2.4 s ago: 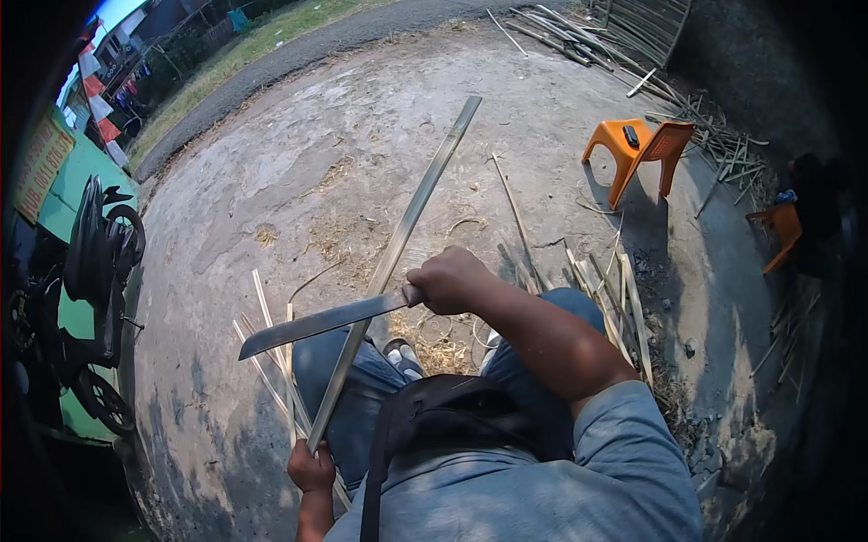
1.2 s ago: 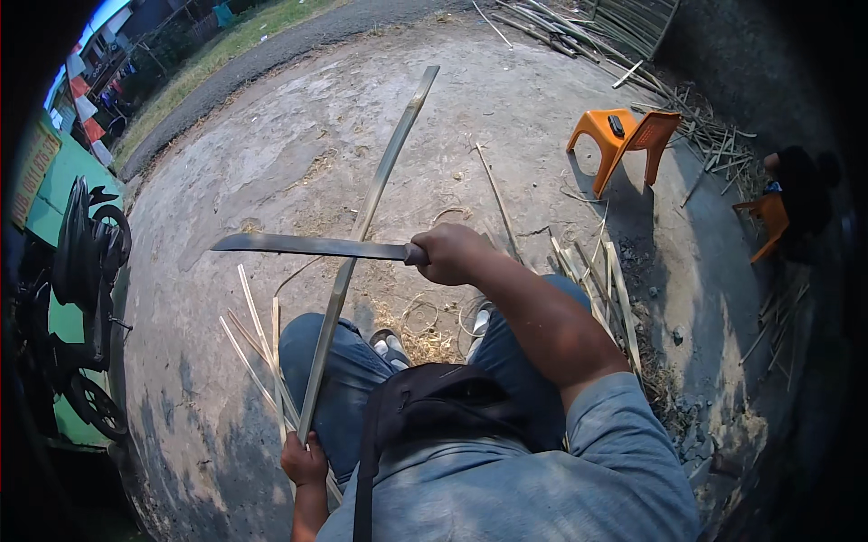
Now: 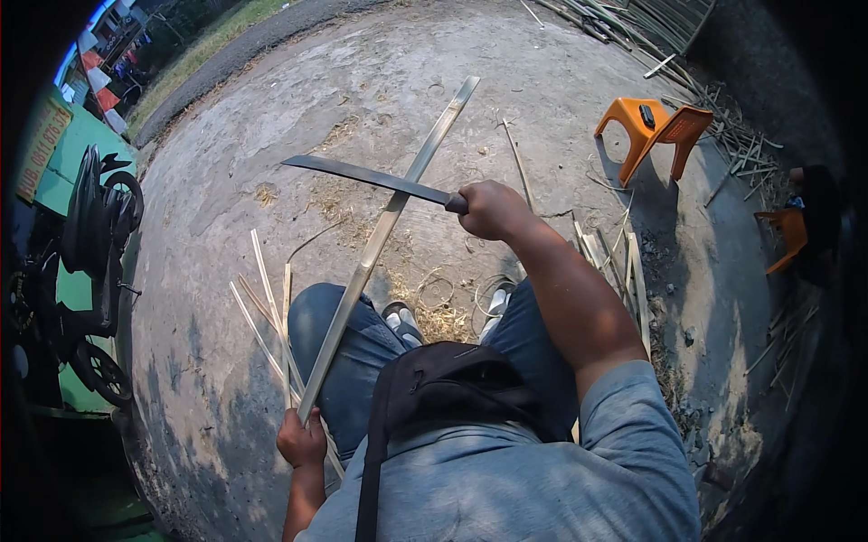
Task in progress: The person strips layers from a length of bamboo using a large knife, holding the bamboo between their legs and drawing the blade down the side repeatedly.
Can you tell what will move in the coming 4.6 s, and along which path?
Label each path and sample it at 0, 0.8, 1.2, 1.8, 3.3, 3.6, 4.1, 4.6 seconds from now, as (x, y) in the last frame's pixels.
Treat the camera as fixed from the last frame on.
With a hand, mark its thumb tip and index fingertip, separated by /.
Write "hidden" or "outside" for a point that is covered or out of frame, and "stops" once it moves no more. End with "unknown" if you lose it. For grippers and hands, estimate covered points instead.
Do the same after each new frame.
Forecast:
large machete knife: (385, 180) (351, 229) (344, 255) (348, 263) (346, 224) (336, 268) (343, 208) (375, 163)
long bamboo strip: (378, 238) (375, 230) (374, 232) (377, 236) (370, 231) (369, 226) (367, 223) (375, 227)
right hand: (468, 213)/(462, 209) (452, 243)/(447, 239) (443, 242)/(441, 235) (444, 250)/(441, 245) (444, 228)/(442, 224) (433, 254)/(432, 248) (446, 228)/(445, 225) (458, 198)/(458, 195)

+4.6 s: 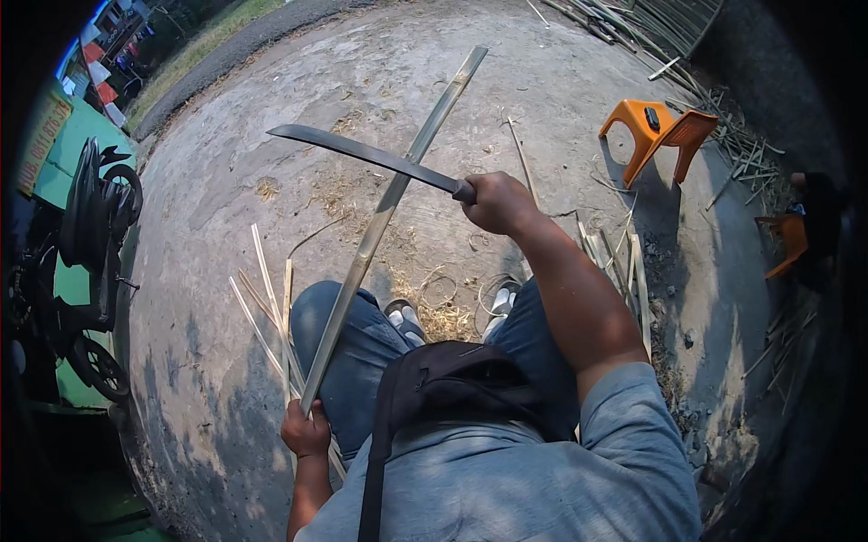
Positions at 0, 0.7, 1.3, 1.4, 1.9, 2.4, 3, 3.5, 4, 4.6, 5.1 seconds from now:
large machete knife: (382, 159) (355, 205) (368, 217) (366, 217) (375, 214) (371, 210) (354, 242) (347, 276) (348, 235) (350, 227) (350, 221)
long bamboo strip: (380, 224) (371, 212) (374, 222) (373, 223) (383, 235) (362, 223) (383, 233) (385, 237) (381, 232) (379, 231) (375, 226)
left hand: (320, 397)/(304, 404) (320, 397)/(308, 403) (312, 397)/(300, 407) (311, 398)/(300, 408) (307, 397)/(302, 406) (312, 406)/(315, 421) stops
right hand: (466, 196)/(466, 194) (463, 215)/(463, 209) (459, 224)/(461, 216) (459, 226)/(461, 218) (461, 225)/(462, 217) (458, 224)/(463, 213) (449, 239)/(451, 231) (447, 254)/(443, 249) (449, 248)/(445, 242) (448, 245)/(442, 240) (446, 238)/(443, 235)

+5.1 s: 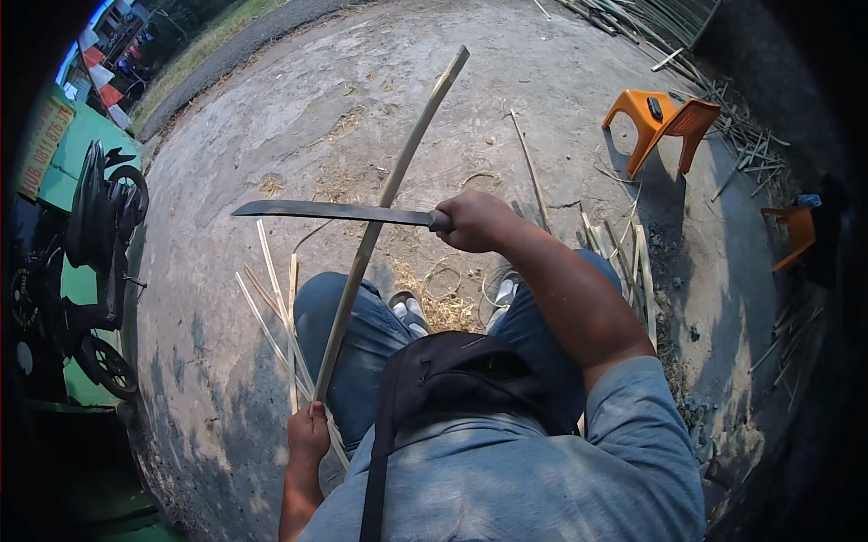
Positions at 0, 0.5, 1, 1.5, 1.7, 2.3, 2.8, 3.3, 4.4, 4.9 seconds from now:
large machete knife: (353, 211) (355, 208) (356, 207) (350, 224) (365, 174) (374, 155) (344, 249) (351, 233) (369, 182) (349, 265)
right hand: (448, 228)/(445, 225) (455, 221)/(449, 217) (459, 216)/(454, 214) (459, 219)/(453, 216) (464, 201)/(460, 198) (468, 194)/(464, 191) (455, 231)/(449, 227) (454, 231)/(449, 227) (461, 211)/(458, 207) (450, 243)/(444, 237)

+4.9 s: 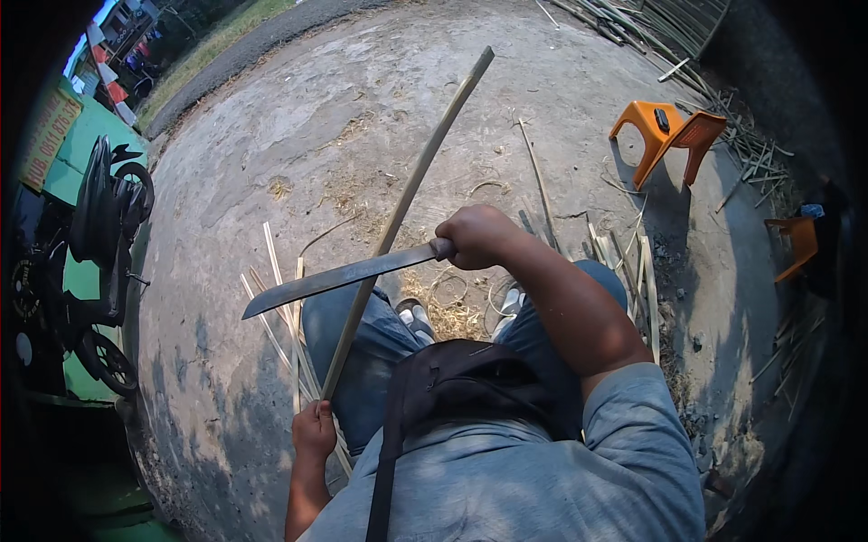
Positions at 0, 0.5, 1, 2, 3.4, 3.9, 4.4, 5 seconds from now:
large machete knife: (358, 271) (362, 266) (364, 265) (355, 265) (353, 276) (356, 245) (368, 225) (365, 215)
right hand: (460, 252)/(453, 246) (464, 243)/(458, 238) (461, 249)/(461, 244) (451, 247)/(451, 243) (447, 256)/(446, 252) (456, 242)/(454, 239) (462, 227)/(461, 224) (461, 225)/(462, 223)

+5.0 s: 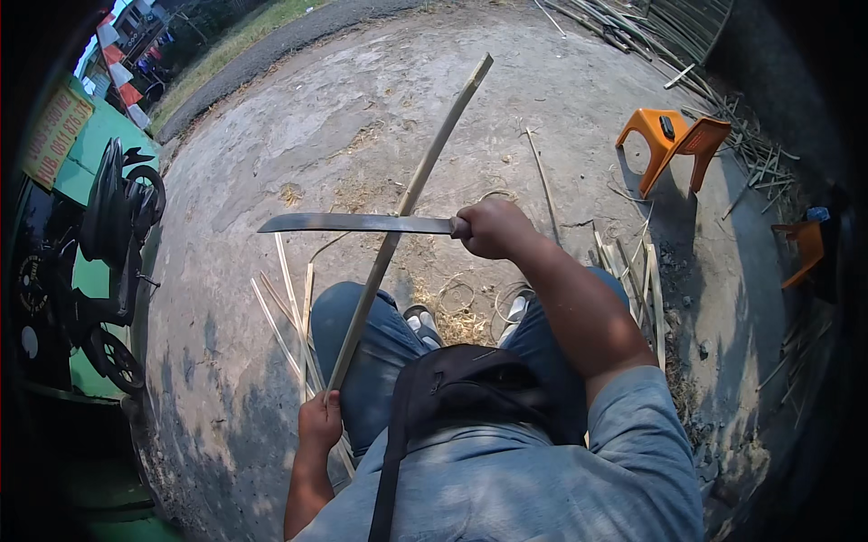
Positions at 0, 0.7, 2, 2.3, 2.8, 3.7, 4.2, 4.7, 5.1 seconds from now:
large machete knife: (372, 224) (403, 159) (366, 225) (385, 197) (397, 174) (386, 188) (389, 177) (364, 258) (389, 186)
right hand: (465, 234)/(466, 231) (479, 203)/(482, 202) (467, 237)/(464, 233) (474, 233)/(470, 229) (477, 220)/(476, 216) (469, 234)/(470, 228) (474, 222)/(473, 217) (467, 251)/(464, 245) (470, 228)/(472, 221)

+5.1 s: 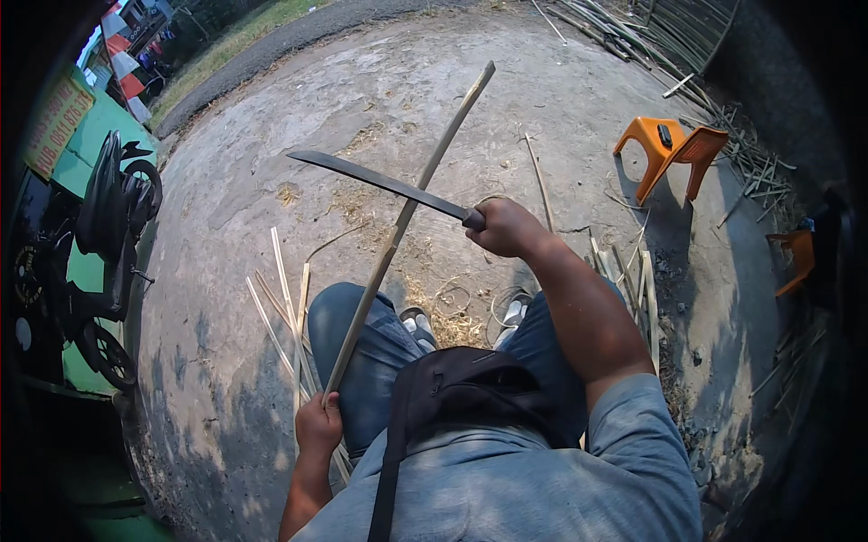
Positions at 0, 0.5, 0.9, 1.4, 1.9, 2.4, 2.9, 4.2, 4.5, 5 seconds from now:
large machete knife: (393, 186) (367, 232) (379, 200) (414, 164) (363, 256) (375, 196) (373, 229) (345, 266) (382, 197) (356, 237)
right hand: (472, 230)/(474, 224) (463, 241)/(465, 235) (464, 240)/(466, 233) (484, 215)/(486, 210) (457, 248)/(458, 242) (459, 241)/(464, 228) (455, 243)/(463, 222) (423, 270)/(442, 250) (445, 228)/(465, 218) (432, 248)/(449, 226)

